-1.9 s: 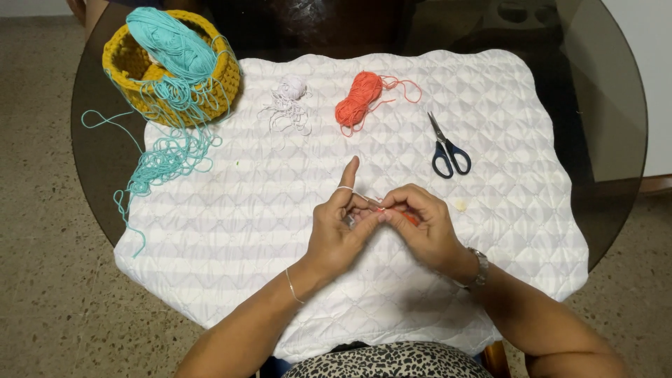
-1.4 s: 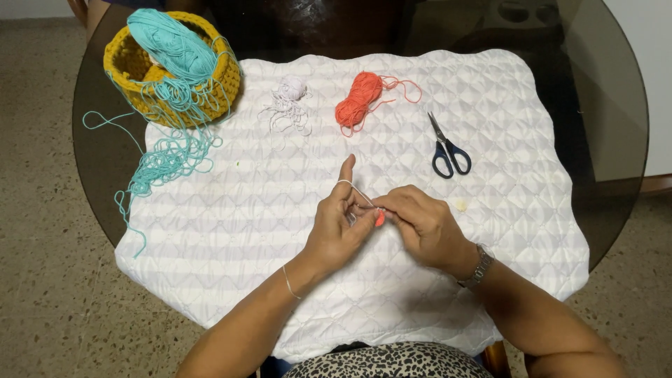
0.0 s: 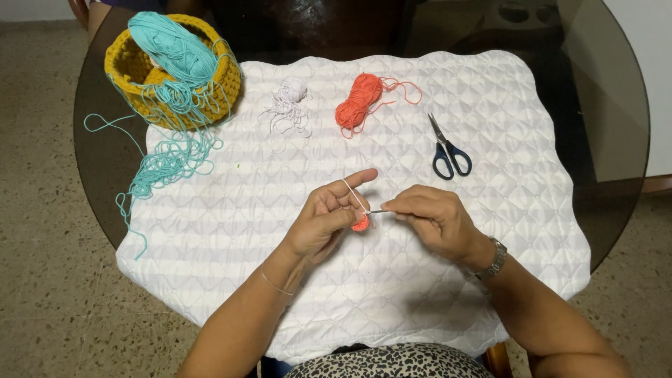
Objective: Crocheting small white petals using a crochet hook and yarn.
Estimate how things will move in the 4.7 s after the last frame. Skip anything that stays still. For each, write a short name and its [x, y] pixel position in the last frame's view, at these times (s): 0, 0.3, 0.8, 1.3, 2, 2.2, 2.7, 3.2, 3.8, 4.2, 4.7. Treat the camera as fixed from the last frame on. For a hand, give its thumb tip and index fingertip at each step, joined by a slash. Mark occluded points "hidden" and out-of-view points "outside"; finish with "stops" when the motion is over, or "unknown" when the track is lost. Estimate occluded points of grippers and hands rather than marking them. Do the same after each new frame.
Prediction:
small coral and white crochet piece: [361, 223] [382, 225] [371, 221] [367, 225] [365, 223] [349, 221] [364, 215] [375, 213] [374, 219] [376, 219] [371, 216]
left hand: [363, 218]/[370, 174] [380, 222]/[386, 182] [371, 215]/[355, 162] [371, 221]/[379, 180] [368, 218]/[374, 174] [355, 219]/[381, 193] [367, 216]/[375, 176] [380, 211]/[378, 202] [360, 192]/[374, 201] [377, 214]/[373, 177] [366, 212]/[363, 175]
right hand: [397, 209]/[381, 206] [381, 225]/[373, 209] [391, 205]/[384, 197] [389, 216]/[385, 206] [396, 200]/[389, 196] [401, 202]/[388, 201] [386, 207]/[376, 198] [389, 215]/[383, 197] [380, 213]/[381, 197] [377, 214]/[378, 198] [383, 215]/[377, 197]

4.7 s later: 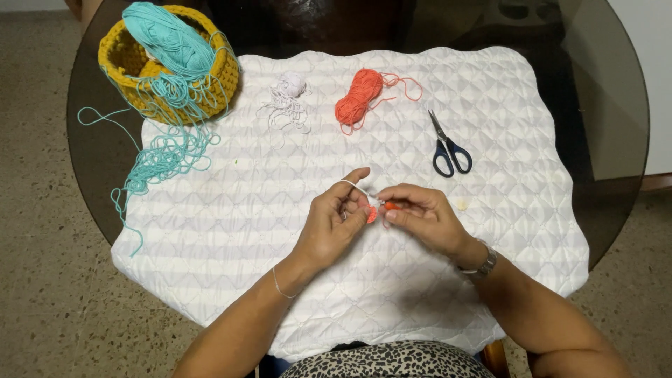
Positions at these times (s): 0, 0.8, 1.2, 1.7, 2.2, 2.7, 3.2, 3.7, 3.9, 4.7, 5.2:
orange-handled crochet hook: [401, 209] [422, 200] [419, 202] [399, 213] [414, 210] [431, 197] [417, 206] [390, 209] [413, 198] [418, 201] [408, 206]
small coral and white crochet piece: [372, 214] [367, 208] [364, 205] [376, 219] [376, 218] [373, 214] [372, 211] [365, 203] [363, 200] [366, 204] [364, 205]
left hand: [367, 209]/[364, 172] [368, 203]/[371, 193] [360, 196]/[362, 178] [373, 211]/[376, 185] [374, 211]/[375, 176] [372, 207]/[374, 172] [373, 207]/[369, 209] [363, 197]/[364, 195] [359, 196]/[357, 196] [365, 199]/[367, 183] [363, 199]/[351, 155]
right hand: [385, 213]/[378, 195] [406, 205]/[374, 194] [404, 203]/[372, 194] [380, 215]/[383, 198] [395, 209]/[380, 198] [410, 205]/[383, 201] [403, 209]/[373, 200] [378, 210]/[368, 196] [398, 200]/[365, 191] [408, 202]/[375, 196] [406, 209]/[370, 199]

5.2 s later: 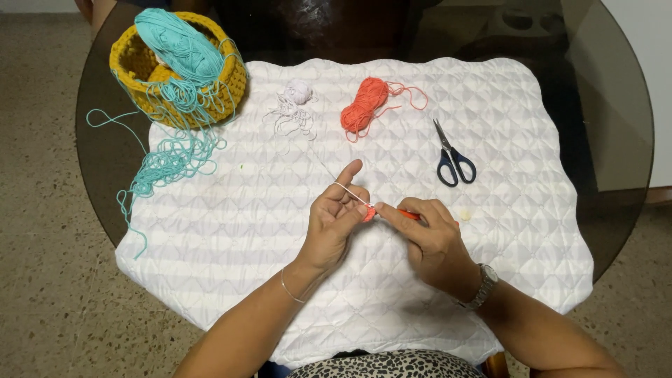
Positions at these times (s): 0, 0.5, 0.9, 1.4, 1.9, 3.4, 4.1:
left hand: [368, 207]/[357, 163] [369, 208]/[361, 165] [368, 207]/[359, 164] [368, 211]/[357, 174] [367, 211]/[360, 182] [369, 214]/[366, 180] [380, 218]/[380, 187]
right hand: [411, 218]/[376, 207] [409, 218]/[375, 204] [406, 220]/[377, 203] [401, 227]/[375, 205] [398, 227]/[374, 205] [405, 222]/[376, 207] [405, 214]/[381, 205]

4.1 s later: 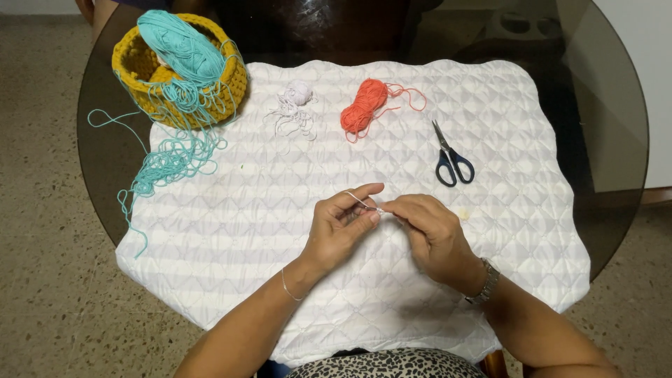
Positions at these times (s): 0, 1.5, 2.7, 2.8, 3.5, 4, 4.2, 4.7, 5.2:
orange-handled crochet hook: [407, 215] [398, 220] [414, 205] [414, 205] [397, 222] [406, 223] [396, 219] [419, 203] [425, 209]
right hand: [404, 213]/[380, 204] [391, 225]/[378, 206] [412, 205]/[396, 209] [415, 202]/[395, 210] [391, 224]/[382, 202] [382, 223]/[370, 215] [390, 217]/[385, 189] [415, 204]/[384, 209] [409, 212]/[380, 203]

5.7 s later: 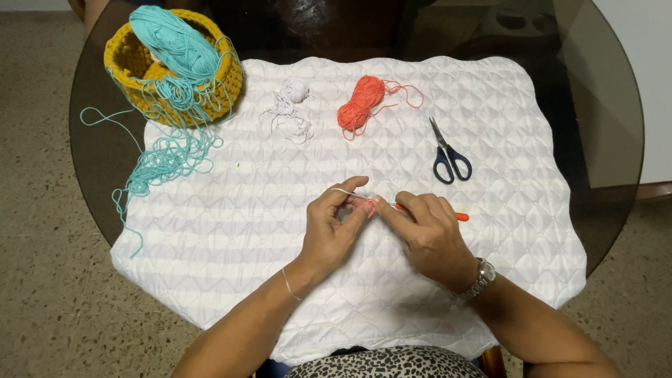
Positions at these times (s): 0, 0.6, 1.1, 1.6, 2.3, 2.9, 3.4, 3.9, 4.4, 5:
orange-handled crochet hook: [416, 209] [407, 205] [400, 214] [399, 213] [388, 215] [411, 205] [409, 208] [406, 214] [397, 209] [410, 203]
small coral and white crochet piece: [369, 207] [364, 203] [370, 212] [368, 212] [369, 208] [367, 213] [361, 212] [369, 216] [366, 220] [363, 220]
left hand: [370, 205]/[365, 177] [365, 198]/[362, 192] [370, 206]/[379, 183] [379, 215]/[380, 185] [378, 209]/[372, 205] [372, 211]/[360, 167] [370, 209]/[371, 176] [383, 221]/[381, 184] [372, 208]/[361, 171] [370, 208]/[365, 179]
right hand: [398, 212]/[374, 202] [391, 207]/[368, 198] [392, 219]/[373, 200] [394, 209]/[374, 200] [382, 216]/[375, 200] [402, 200]/[389, 200] [401, 205]/[389, 203] [383, 214]/[368, 206] [393, 205]/[380, 198] [402, 203]/[389, 205]

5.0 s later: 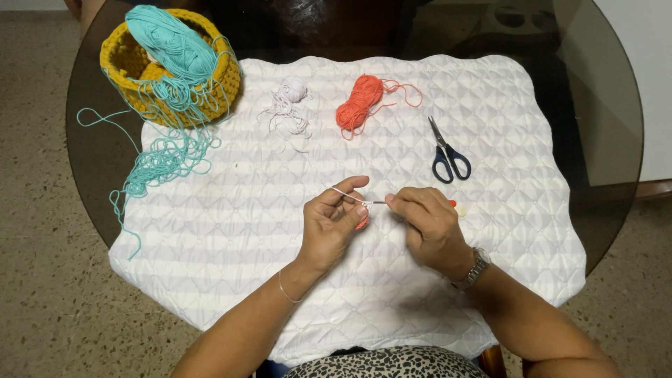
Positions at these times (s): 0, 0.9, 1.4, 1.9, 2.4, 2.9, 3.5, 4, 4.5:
orange-handled crochet hook: [408, 203] [399, 219] [392, 221] [413, 201] [422, 200] [421, 205] [409, 205] [417, 206] [410, 210]
small coral and white crochet piece: [361, 219] [370, 219] [372, 210] [366, 216] [366, 217] [364, 211] [365, 208] [361, 209] [362, 203]
left hand: [368, 208]/[364, 178] [380, 220]/[383, 207] [376, 214]/[373, 178] [367, 212]/[372, 185] [365, 210]/[370, 187] [366, 206]/[366, 193] [364, 203]/[361, 183] [360, 200]/[362, 174] [366, 202]/[361, 205]
right hand: [401, 203]/[387, 204] [389, 211]/[372, 215] [383, 220]/[377, 192] [407, 199]/[377, 206] [404, 208]/[379, 212] [395, 212]/[371, 206] [401, 205]/[371, 202] [404, 204]/[375, 206] [393, 209]/[370, 202]

